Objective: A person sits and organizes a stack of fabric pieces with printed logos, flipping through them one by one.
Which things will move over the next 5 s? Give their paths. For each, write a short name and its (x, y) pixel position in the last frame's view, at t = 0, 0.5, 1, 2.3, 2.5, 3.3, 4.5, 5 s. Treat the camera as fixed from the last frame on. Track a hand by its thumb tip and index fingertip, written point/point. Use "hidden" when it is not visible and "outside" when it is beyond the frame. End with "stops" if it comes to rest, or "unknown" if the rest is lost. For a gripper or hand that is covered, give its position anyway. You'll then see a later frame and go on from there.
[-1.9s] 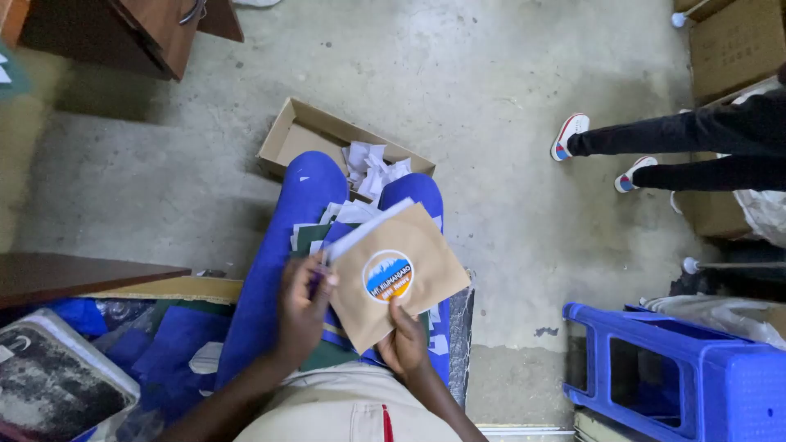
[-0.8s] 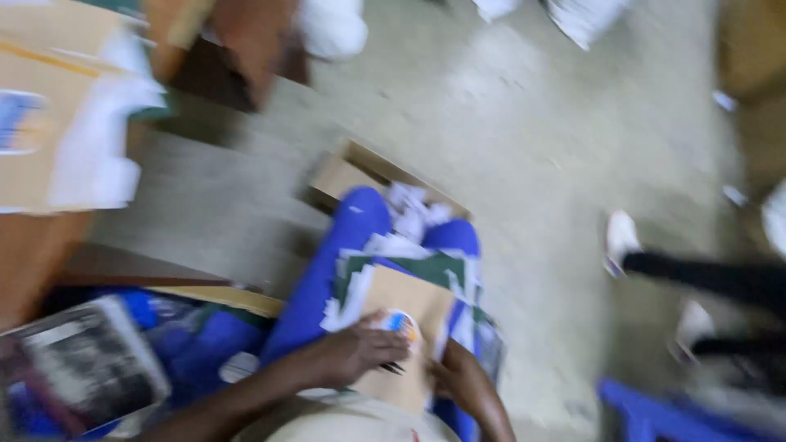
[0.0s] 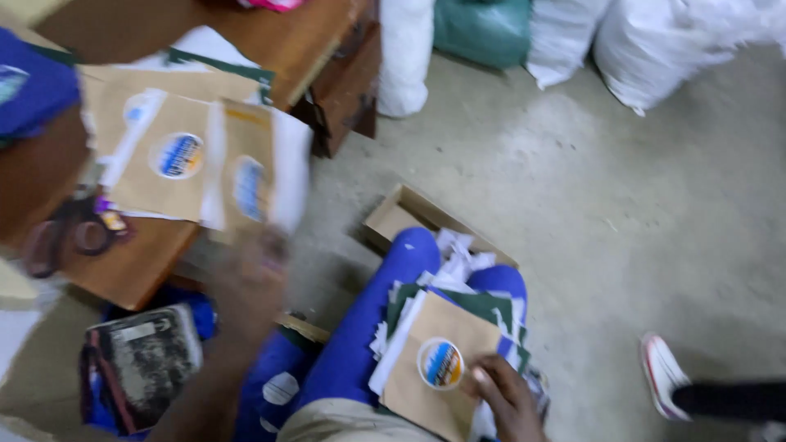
tan fabric piece with round logo and yellow stripe: (250, 176) (449, 354) stops
small purple thread snips: (286, 245) (431, 342) (441, 366) (431, 358) (424, 357) (430, 363) (432, 366) (429, 359)
left hand: (272, 239)/(271, 235) (429, 355)/(435, 322) (434, 377)/(442, 351) (429, 368)/(442, 352) (424, 370)/(444, 358) (420, 373)/(437, 361) (423, 365)/(439, 362) (428, 366)/(440, 359)
right hand: (477, 371)/(468, 371) (470, 353)/(460, 345) (470, 352)/(474, 339) (461, 363)/(460, 346) (462, 359)/(462, 346) stops

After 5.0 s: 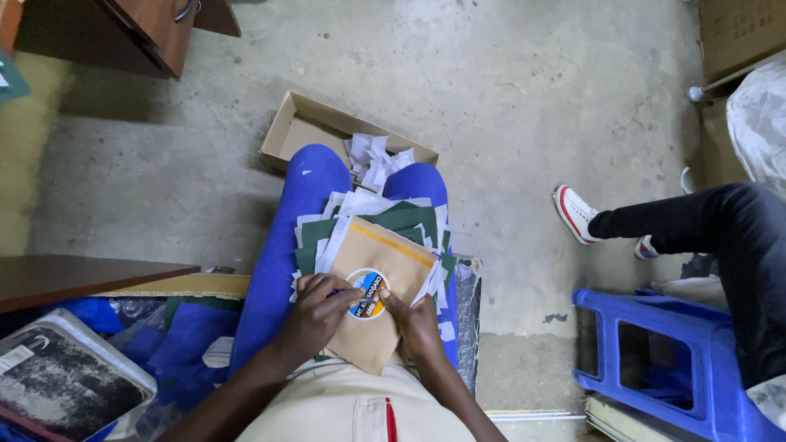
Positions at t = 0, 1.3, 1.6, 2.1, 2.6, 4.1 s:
left hand: (351, 303)/(361, 293) (327, 267)/(332, 245) (355, 294)/(353, 273) (361, 317)/(370, 291) stops
right hand: (381, 291)/(385, 270) (386, 287)/(379, 274) (351, 326)/(362, 289) (393, 285)/(398, 266) (386, 283)/(390, 266) (384, 286)/(383, 272)

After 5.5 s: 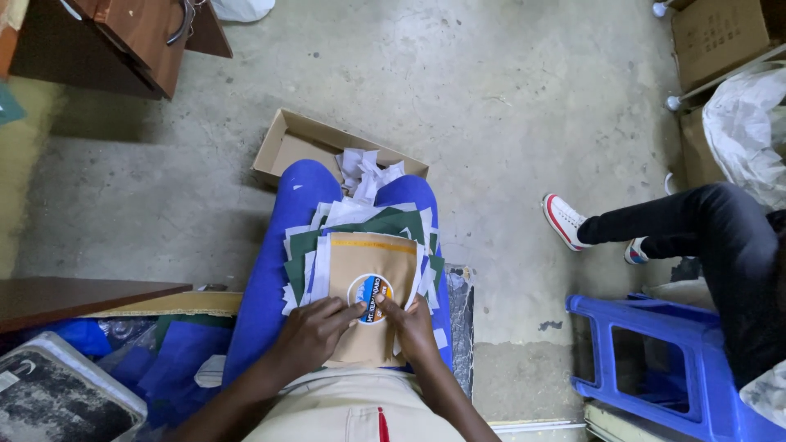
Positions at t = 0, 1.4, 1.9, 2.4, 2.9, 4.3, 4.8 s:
tan fabric piece with round logo and yellow stripe: (371, 293) (370, 294) (369, 295) (379, 273) (404, 249) stops
tan fabric piece with round logo: hidden hidden hidden outside outside (359, 298) (361, 297)
small purple thread snips: (356, 314) (358, 317) (358, 318) (353, 326) outside (358, 307) (361, 305)
left hand: (349, 322)/(363, 305) (350, 328)/(363, 309) (350, 326)/(363, 311) (357, 342)/(358, 306) outside (353, 318)/(352, 292) (350, 321)/(361, 294)
right hand: (376, 295)/(374, 285) (376, 295)/(373, 287) (375, 296)/(370, 296) (385, 285)/(383, 281) (402, 287)/(441, 264) (382, 286)/(383, 267) (386, 287)/(388, 266)

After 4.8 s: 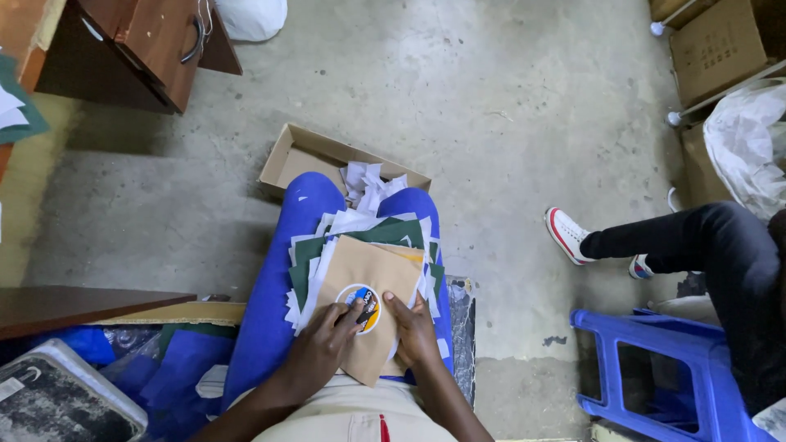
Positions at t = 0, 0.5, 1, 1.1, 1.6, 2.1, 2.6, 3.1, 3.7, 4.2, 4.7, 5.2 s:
tan fabric piece with round logo: (362, 304) (360, 306) (360, 304) (361, 304) (362, 305) (365, 300) (361, 304) (359, 307) (358, 307) (359, 303) (363, 302) (382, 292)
small purple thread snips: (362, 313) (358, 316) (360, 313) (360, 312) (356, 312) (353, 316) (356, 321) (353, 320) (354, 313) (344, 315) (335, 316) (348, 317)
left hand: (352, 328)/(362, 302) (351, 329)/(359, 301) (338, 327)/(364, 303) (342, 325)/(362, 298) (351, 317)/(362, 295) (352, 324)/(359, 296) (352, 331)/(360, 307) (350, 325)/(358, 316) (344, 324)/(357, 308) (332, 311)/(344, 293) (348, 311)/(351, 286) (345, 333)/(345, 307)
right hand: (387, 295)/(389, 275) (385, 295)/(388, 276) (385, 295)/(387, 277) (387, 296)/(389, 276) (385, 300)/(388, 276) (376, 300)/(375, 286) (375, 300)/(378, 283) (364, 295)/(369, 291) (373, 303)/(373, 284) (378, 300)/(376, 281) (347, 336)/(354, 299) (390, 301)/(375, 290)

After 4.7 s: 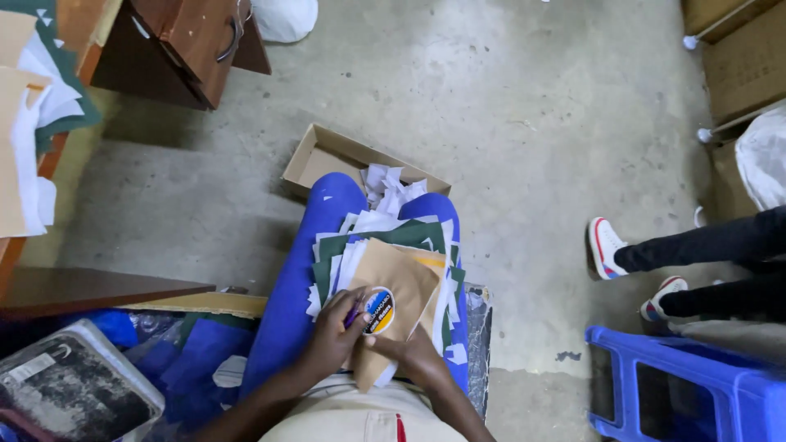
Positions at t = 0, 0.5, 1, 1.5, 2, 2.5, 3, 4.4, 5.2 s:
tan fabric piece with round logo: (383, 304) (402, 296) (397, 298) (398, 298) (398, 299) (394, 304) (394, 305) (388, 306) (397, 302)
small purple thread snips: (352, 317) (367, 318) (369, 317) (366, 310) (350, 316) (351, 301) (344, 298) (347, 301) (356, 312)
left hand: (366, 313)/(369, 288) (362, 334)/(364, 308) (368, 329)/(367, 300) (364, 324)/(362, 296) (363, 308)/(366, 294) (360, 301)/(353, 299) (353, 307)/(354, 304) (353, 302)/(348, 298) (352, 327)/(352, 298)
right hand: (365, 338)/(372, 301) (407, 306)/(392, 294) (402, 309)/(390, 292) (404, 309)/(397, 290) (403, 313)/(396, 294) (399, 320)/(391, 295) (398, 323)/(394, 297) (396, 320)/(385, 300) (405, 311)/(380, 298)

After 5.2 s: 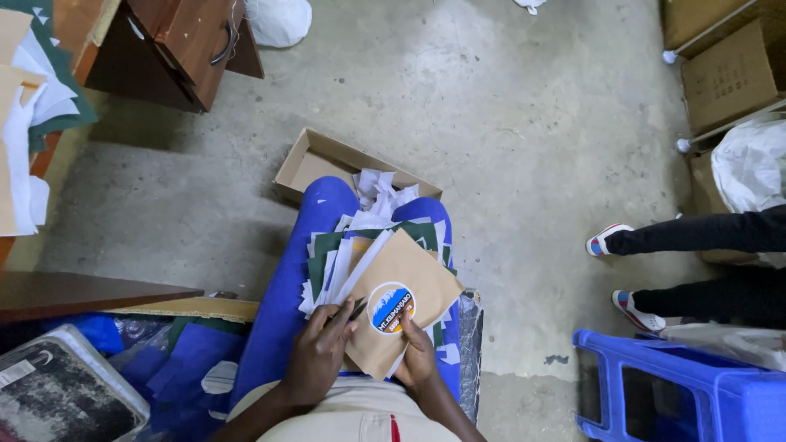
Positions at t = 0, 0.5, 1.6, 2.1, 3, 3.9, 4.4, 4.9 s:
small purple thread snips: (356, 312) (359, 313) (360, 312) (359, 313) (327, 297) (343, 349) (360, 324) (360, 309)
left hand: (352, 327)/(352, 298) (354, 328)/(356, 300) (356, 325)/(357, 299) (354, 325)/(355, 300) (342, 291)/(348, 295) (364, 350)/(357, 356) (355, 335)/(357, 306) (355, 322)/(359, 300)

